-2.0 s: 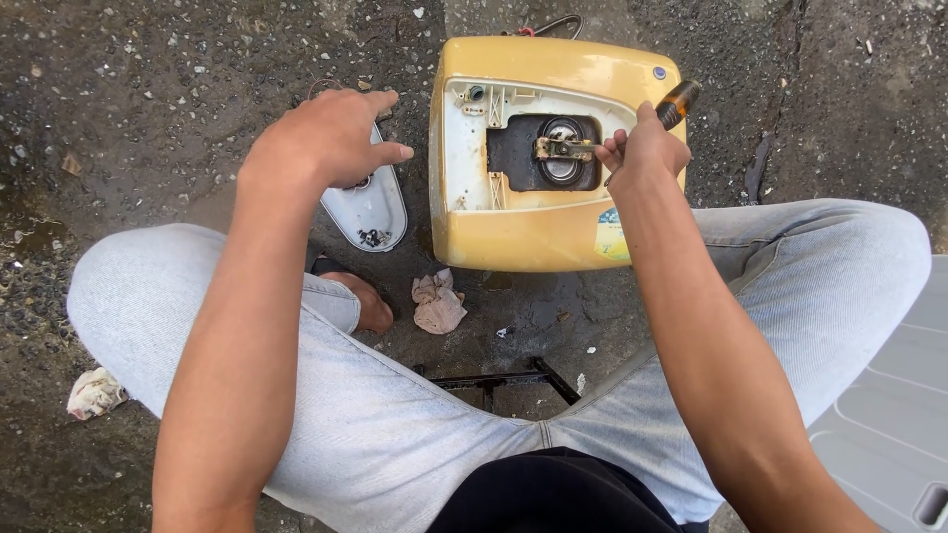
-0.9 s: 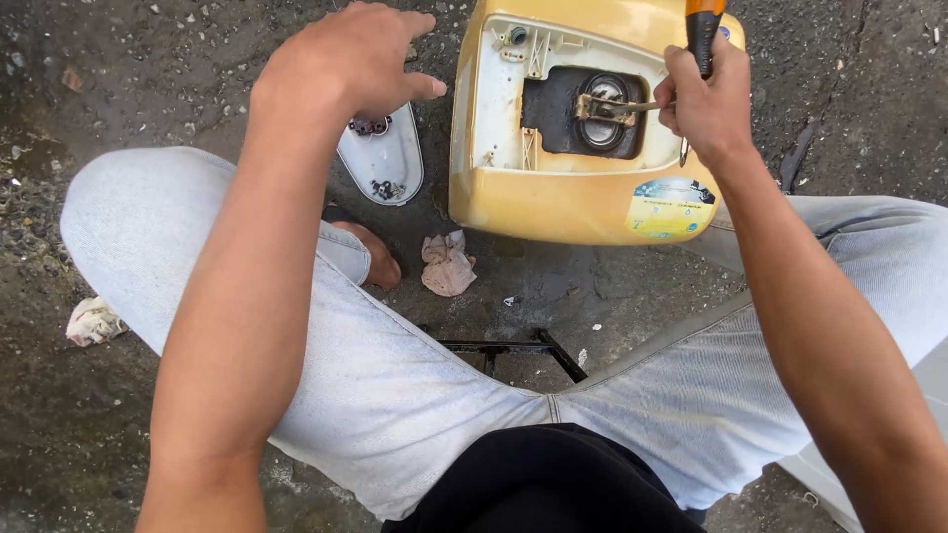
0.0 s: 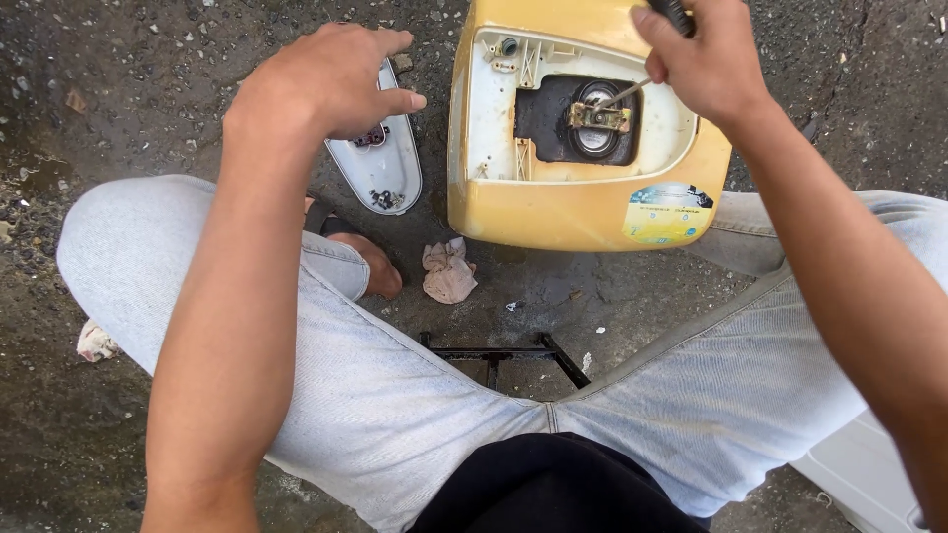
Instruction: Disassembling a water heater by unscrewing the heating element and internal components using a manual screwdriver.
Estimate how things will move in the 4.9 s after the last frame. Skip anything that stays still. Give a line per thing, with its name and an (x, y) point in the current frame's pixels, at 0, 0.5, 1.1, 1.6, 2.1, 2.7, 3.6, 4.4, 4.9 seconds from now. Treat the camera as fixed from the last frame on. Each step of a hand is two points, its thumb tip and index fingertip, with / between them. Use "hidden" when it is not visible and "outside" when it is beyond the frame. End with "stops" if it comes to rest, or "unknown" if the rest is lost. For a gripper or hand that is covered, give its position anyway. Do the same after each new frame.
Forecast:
orange and black screwdriver with metal wrench: (675, 18) (718, 73) (715, 78) (689, 52) (651, 65) (700, 54) (715, 78) (700, 47) (653, 61)
left hand: (417, 100)/(404, 27) (418, 99)/(408, 26) (417, 95)/(405, 25) (418, 99)/(406, 27) (415, 96)/(409, 32) (410, 96)/(397, 60) (411, 100)/(393, 58) (414, 99)/(403, 51) (415, 99)/(406, 52)
right hand: (639, 14)/(646, 22) (710, 47)/(689, 95) (708, 53)/(687, 97) (669, 30)/(663, 67) (625, 90)/(671, 61) (660, 70)/(687, 89) (684, 73)/(676, 101) (663, 52)/(672, 72) (635, 85)/(665, 73)

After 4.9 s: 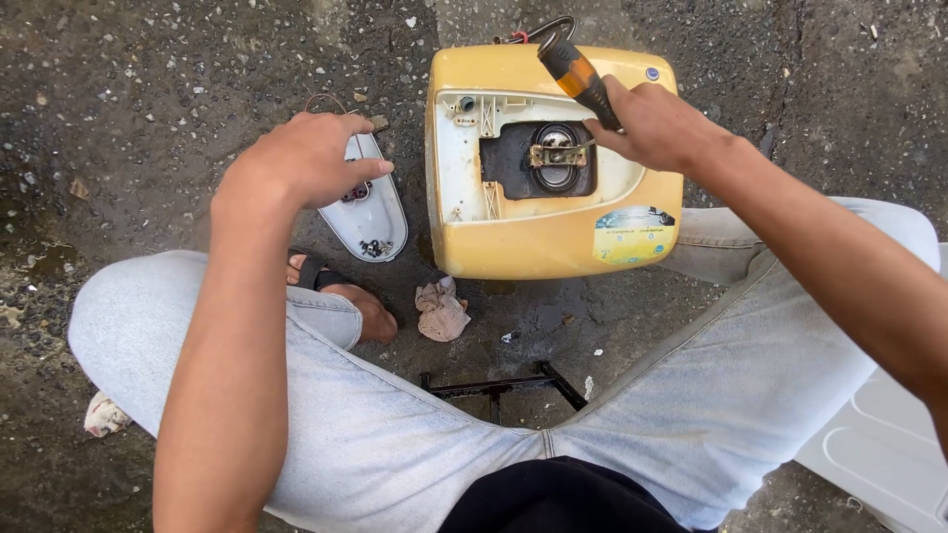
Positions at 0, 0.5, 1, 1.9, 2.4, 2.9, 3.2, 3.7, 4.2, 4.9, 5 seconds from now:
orange and black screwdriver with metal wrench: (600, 105) (653, 94) (659, 119) (631, 103) (622, 83) (595, 103) (636, 87) (644, 92) (595, 96) (652, 96) (647, 98)
right hand: (587, 127)/(613, 114) (625, 113)/(628, 120) (608, 147)/(636, 152) (597, 131)/(611, 130) (601, 125)/(605, 122) (592, 137)/(609, 130) (603, 125)/(622, 141) (613, 127)/(612, 151) (592, 129)/(602, 126) (616, 126)/(619, 153) (613, 129)/(615, 154)

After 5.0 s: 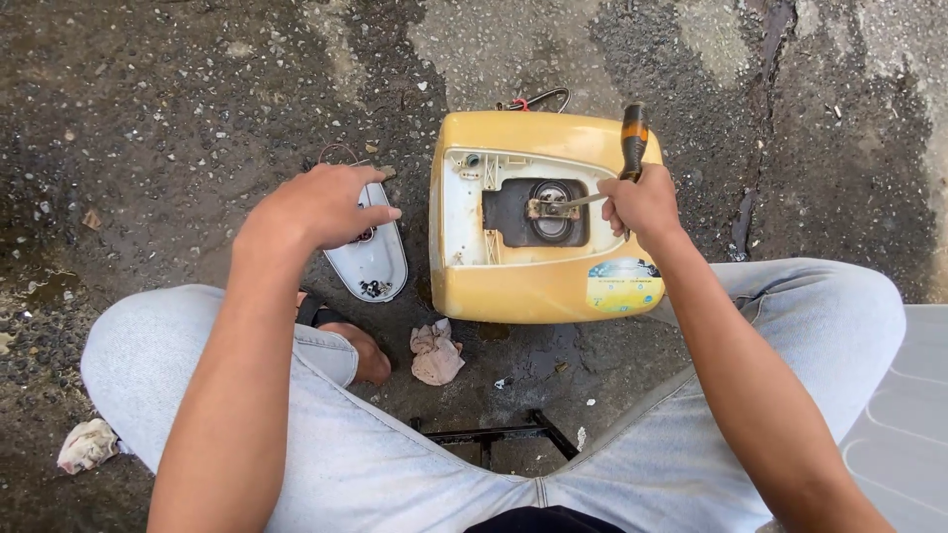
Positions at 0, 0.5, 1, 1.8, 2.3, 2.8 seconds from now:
orange and black screwdriver with metal wrench: (631, 163) (595, 156) (590, 160) (634, 162) (606, 155) (585, 164)
right hand: (601, 188)/(603, 210) (583, 188)/(595, 186) (584, 185)/(597, 182) (608, 189)/(595, 207) (593, 180)/(594, 183) (580, 190)/(585, 181)

